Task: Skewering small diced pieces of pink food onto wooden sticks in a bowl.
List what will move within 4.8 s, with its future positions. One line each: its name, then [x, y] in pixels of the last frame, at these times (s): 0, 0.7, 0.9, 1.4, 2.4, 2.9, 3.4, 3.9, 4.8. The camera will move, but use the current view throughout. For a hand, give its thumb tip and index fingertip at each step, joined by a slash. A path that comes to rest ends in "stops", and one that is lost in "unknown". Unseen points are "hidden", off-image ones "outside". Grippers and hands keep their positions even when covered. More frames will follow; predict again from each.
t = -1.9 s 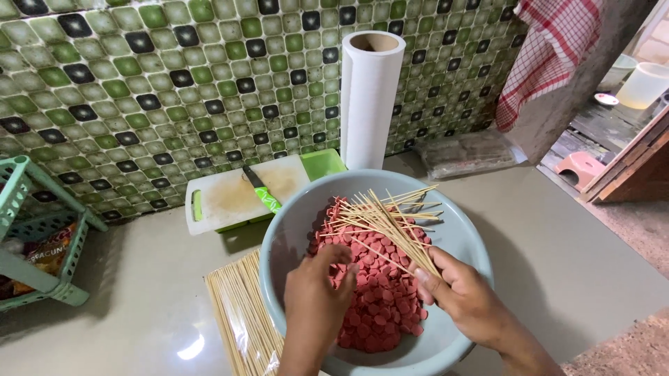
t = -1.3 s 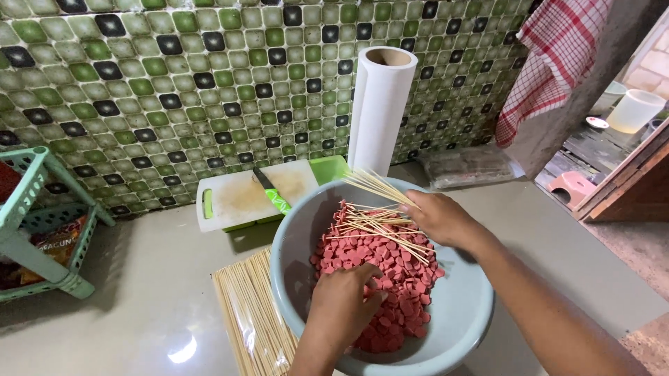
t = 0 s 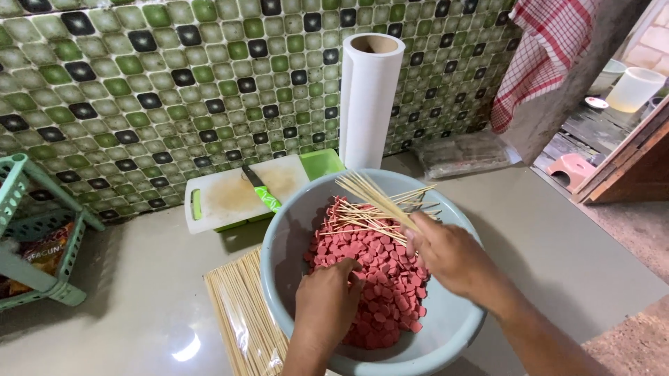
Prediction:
bundle of wooden skewers: [383, 205] [386, 253] [386, 253] [394, 250] [394, 256] [402, 260] stops
left hand: [359, 282]/[357, 269] [356, 298]/[370, 287] [364, 299]/[365, 296] [363, 296]/[363, 292] [352, 254]/[353, 250] [340, 246]/[337, 232] [335, 244]/[333, 243] [336, 246]/[334, 236] [341, 249]/[337, 241]
right hand: [409, 235]/[413, 243] [415, 282]/[419, 284] [417, 284]/[415, 281] [418, 278]/[430, 290] [418, 280]/[434, 296] [421, 287]/[423, 284] [419, 282]/[417, 283] [420, 281]/[415, 275] [419, 282]/[426, 285]

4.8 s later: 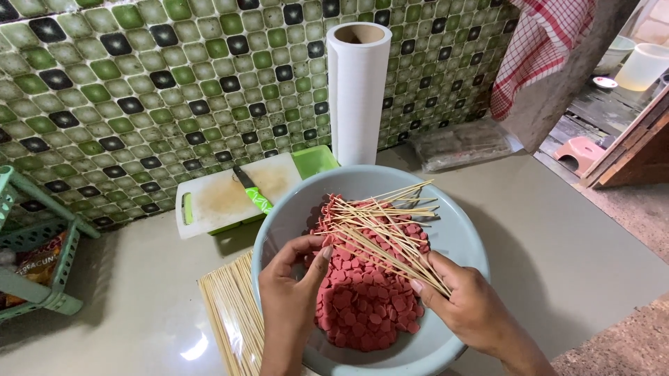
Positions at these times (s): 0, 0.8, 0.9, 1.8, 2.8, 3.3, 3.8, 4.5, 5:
bundle of wooden skewers: [399, 261] [400, 261] [400, 261] [399, 260] [399, 233] [382, 193] [371, 183] [374, 173] [371, 234]
left hand: [331, 252]/[327, 243] [330, 253]/[325, 241] [330, 253]/[326, 242] [337, 259]/[334, 244] [356, 266]/[354, 261] [366, 280]/[368, 274] [350, 278]/[355, 274] [353, 282]/[354, 273] [362, 316]/[375, 302]
right hand: [414, 282]/[421, 285] [414, 283]/[421, 286] [414, 282]/[418, 282] [414, 282]/[430, 289] [415, 266]/[403, 269] [396, 217]/[404, 231] [387, 200]/[395, 210] [401, 199]/[406, 203] [394, 265]/[410, 278]

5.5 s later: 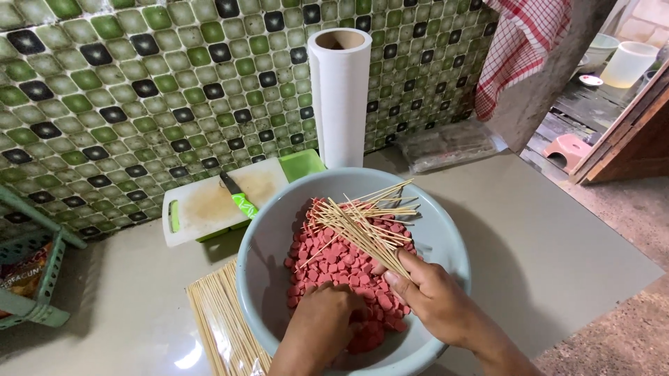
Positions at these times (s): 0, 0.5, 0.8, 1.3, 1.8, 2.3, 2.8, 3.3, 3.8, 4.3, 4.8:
bundle of wooden skewers: [368, 238] [368, 239] [375, 242] [383, 259] stops
small pink food slice: hidden hidden hidden [320, 250] [299, 241] stops
left hand: [360, 325]/[363, 316] [353, 313]/[355, 312] [349, 287]/[344, 288] [323, 257]/[325, 251] [302, 247]/[304, 244] [302, 250]/[299, 240] [302, 251]/[298, 240] [300, 251]/[296, 238] [300, 253]/[295, 240] [305, 257]/[297, 240] [307, 256]/[297, 243]
right hand: [389, 275]/[373, 264] [390, 275]/[378, 269] [390, 272]/[377, 267] [394, 282]/[390, 263] [391, 287]/[389, 276] [389, 286]/[389, 274] [389, 286]/[391, 281] stops

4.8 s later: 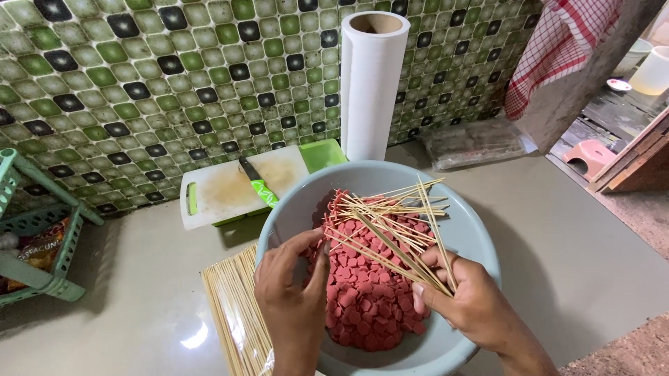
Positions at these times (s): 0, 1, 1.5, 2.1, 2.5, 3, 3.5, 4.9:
bundle of wooden skewers: [410, 260] [410, 262] [410, 262] [411, 255] [418, 228] [379, 171] [379, 168] [356, 189]
left hand: [331, 250]/[322, 235] [327, 250]/[324, 240] [333, 252]/[327, 241] [332, 252]/[327, 236] [334, 254]/[335, 240] [320, 246]/[320, 227] [318, 247]/[314, 228] [345, 262]/[341, 245]
right hand: [415, 286]/[415, 285] [415, 288]/[415, 286] [415, 287]/[417, 287] [416, 282]/[420, 285] [423, 256]/[426, 277] [400, 192]/[417, 199] [417, 186]/[413, 186] [381, 211]/[386, 217]

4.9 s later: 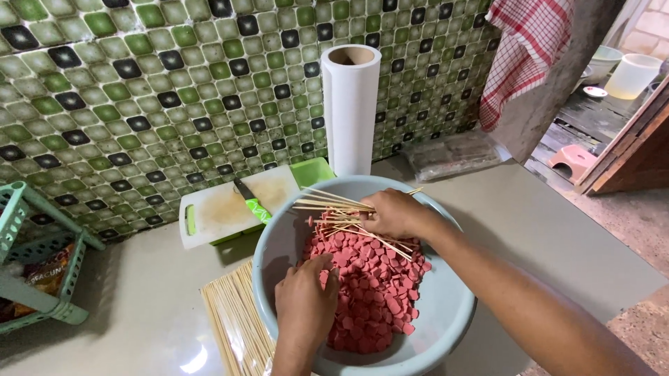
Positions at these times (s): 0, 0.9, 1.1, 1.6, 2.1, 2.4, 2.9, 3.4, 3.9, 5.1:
bundle of wooden skewers: [341, 203] [354, 210] [354, 207] [347, 214] [347, 210] [356, 198] [372, 212] [383, 229] [403, 242] [387, 261]
left hand: [334, 271]/[330, 256] [336, 272]/[334, 259] [338, 271]/[334, 259] [339, 275]/[335, 257] [341, 274]/[336, 259] [343, 275]/[338, 259] [343, 274]/[339, 259] [356, 296]/[359, 273] [356, 298]/[357, 280] [355, 299]/[359, 297]
right hand: [365, 222]/[370, 227] [388, 240]/[376, 210] [388, 233]/[384, 213] [386, 228]/[382, 218] [384, 221]/[384, 221] [392, 215]/[401, 219] [402, 228]/[417, 230] [396, 260]/[401, 280] [406, 274]/[417, 304] [399, 290]/[395, 283]

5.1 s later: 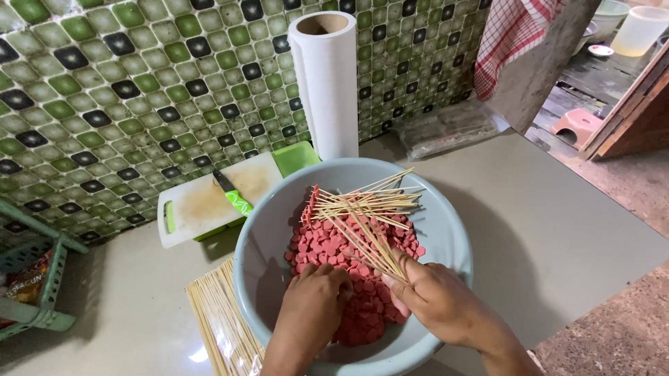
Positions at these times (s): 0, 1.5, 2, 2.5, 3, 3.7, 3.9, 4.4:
left hand: [343, 289]/[348, 287] [301, 248]/[300, 235] [301, 247]/[301, 239] [303, 248]/[302, 239] [305, 250]/[303, 238] [303, 253]/[302, 238] [307, 254]/[304, 240] [310, 257]/[307, 240]
right hand: [386, 279]/[384, 270] [392, 281]/[398, 286] [393, 280]/[397, 282] [393, 281]/[392, 281] stops

